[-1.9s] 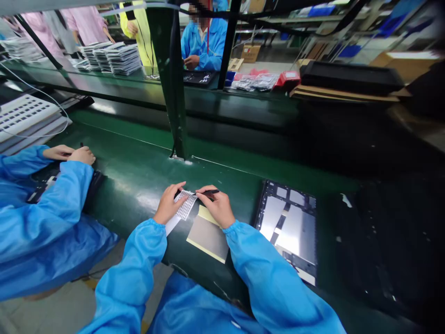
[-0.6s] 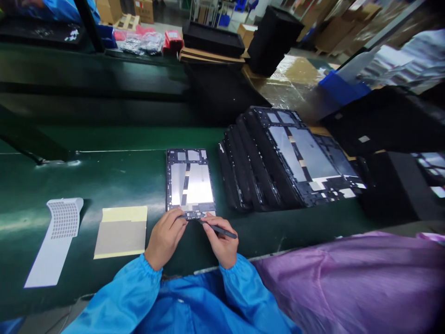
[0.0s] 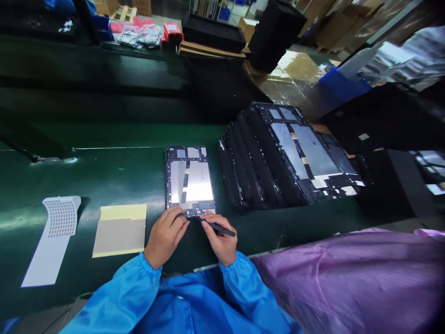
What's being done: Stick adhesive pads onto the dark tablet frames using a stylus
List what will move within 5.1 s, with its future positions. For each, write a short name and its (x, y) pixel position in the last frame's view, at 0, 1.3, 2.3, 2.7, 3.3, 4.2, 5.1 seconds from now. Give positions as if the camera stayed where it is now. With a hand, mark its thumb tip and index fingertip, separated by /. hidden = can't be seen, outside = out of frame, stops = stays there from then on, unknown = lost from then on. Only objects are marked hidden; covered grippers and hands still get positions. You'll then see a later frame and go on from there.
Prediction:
black tweezer-like stylus: (218, 227) (217, 227) (216, 240) (232, 246) hidden hidden (146, 178)
dark tablet frame: (189, 182) (189, 182) (189, 182) (189, 182) (186, 181) (184, 182) (147, 115)
left hand: (185, 222)/(189, 222) (189, 224)/(192, 218) (191, 224)/(193, 218) (191, 224)/(193, 219) (172, 233)/(178, 223) (182, 223)/(183, 213) (158, 224)/(164, 221)
right hand: (204, 223)/(206, 223) (205, 223)/(205, 223) (204, 229)/(203, 229) (218, 231)/(215, 233) (195, 215)/(201, 188) (196, 215)/(201, 192) (145, 177)/(138, 160)

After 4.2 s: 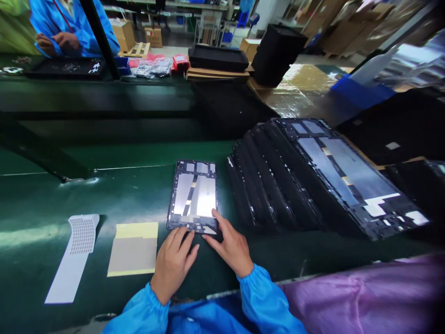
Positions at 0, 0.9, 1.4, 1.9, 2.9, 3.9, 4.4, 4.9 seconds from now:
black tweezer-like stylus: hidden (159, 200) hidden hidden (134, 224) (210, 243) (192, 229) (191, 230)
dark tablet frame: (195, 197) (159, 132) stops
dark tablet frame: (342, 173) (342, 173) (333, 172) (202, 228) (175, 212) stops
left hand: (193, 243)/(194, 233) (169, 243)/(176, 240) (348, 241)/(306, 184) (181, 282)/(165, 246) (129, 253)/(127, 235) (181, 252)/(186, 246) (167, 253)/(175, 246) (168, 253)/(175, 246)
right hand: (208, 234)/(212, 210) (159, 200)/(153, 184) (367, 177)/(384, 195) unknown

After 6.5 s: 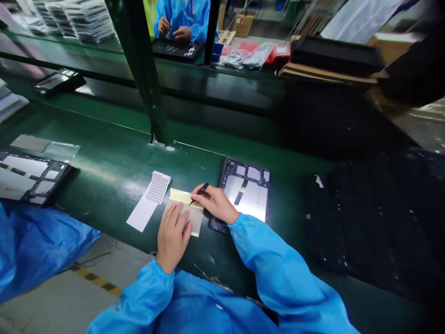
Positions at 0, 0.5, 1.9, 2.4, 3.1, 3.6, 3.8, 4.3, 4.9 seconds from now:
black tweezer-like stylus: (200, 193) (277, 228) (259, 229) (218, 209) (277, 238) (275, 261) stops
white sheet of adhesive dots: (149, 200) (149, 200) (151, 200) (162, 224) (164, 200) stops
left hand: (189, 222)/(191, 212) (230, 237)/(233, 228) (161, 177)/(157, 163) (182, 199)/(184, 198) (163, 194)/(155, 176) (230, 232)/(235, 232) (230, 232)/(235, 232) (229, 233)/(236, 231) (229, 236)/(237, 236)
right hand: (192, 196)/(194, 196) (269, 230)/(263, 228) (246, 226)/(242, 225) (206, 209)/(204, 206) (260, 231)/(260, 230) (259, 248)/(263, 252) (258, 248)/(261, 252) stops

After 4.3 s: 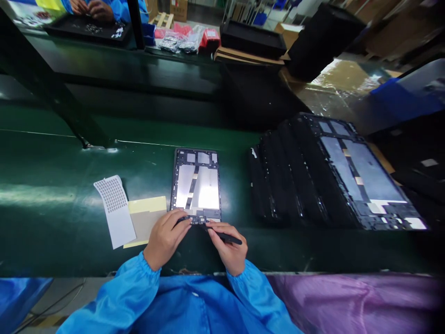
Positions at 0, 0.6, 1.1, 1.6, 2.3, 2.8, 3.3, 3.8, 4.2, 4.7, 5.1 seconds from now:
black tweezer-like stylus: (225, 236) (224, 235) (230, 237) (202, 218) (164, 191) (409, 192) (268, 235) (228, 218) (200, 214) (155, 196) (154, 197)
dark tablet frame: (196, 186) (196, 186) (196, 186) (196, 189) (146, 119) stops
dark tablet frame: (355, 171) (355, 171) (355, 171) (355, 171) (355, 171) (348, 167) (231, 203) (199, 205) (198, 198) stops
left hand: (186, 225)/(192, 221) (188, 228)/(194, 225) (188, 229)/(196, 227) (185, 243)/(188, 240) (184, 238)/(185, 233) (351, 211)/(331, 169) (200, 267)/(187, 231) (181, 238)/(176, 216) (160, 229)/(153, 210) (156, 230)/(147, 214) (157, 230)/(148, 214)
right hand: (211, 230)/(213, 233) (211, 230)/(212, 232) (216, 229)/(215, 232) (214, 228)/(218, 211) (163, 193)/(157, 177) (387, 180)/(370, 192) (257, 231)/(260, 213) (219, 217)/(222, 212) (196, 207)/(193, 221) (147, 203)/(150, 202) (145, 205)/(148, 205)

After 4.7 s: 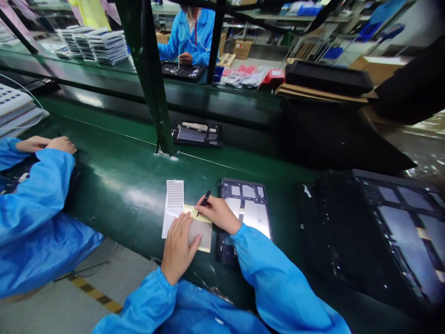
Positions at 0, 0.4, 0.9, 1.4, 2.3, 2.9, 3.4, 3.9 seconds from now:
black tweezer-like stylus: (203, 203) (201, 204) (261, 237) (252, 234) (248, 237) (203, 201) (199, 202) (281, 242)
dark tablet frame: (244, 218) (244, 218) (244, 218) (241, 213) stops
left hand: (196, 234)/(193, 217) (197, 234)/(194, 217) (227, 260)/(225, 237) (220, 246)/(219, 233) (221, 246)/(220, 233) (192, 232)/(193, 223) (192, 232)/(194, 223) (220, 247)/(220, 233)
right hand: (196, 207)/(197, 207) (193, 208)/(195, 210) (250, 241)/(250, 241) (241, 239)/(239, 240) (236, 241)/(234, 242) (191, 206)/(194, 206) (188, 207)/(189, 207) (264, 245)/(262, 245)

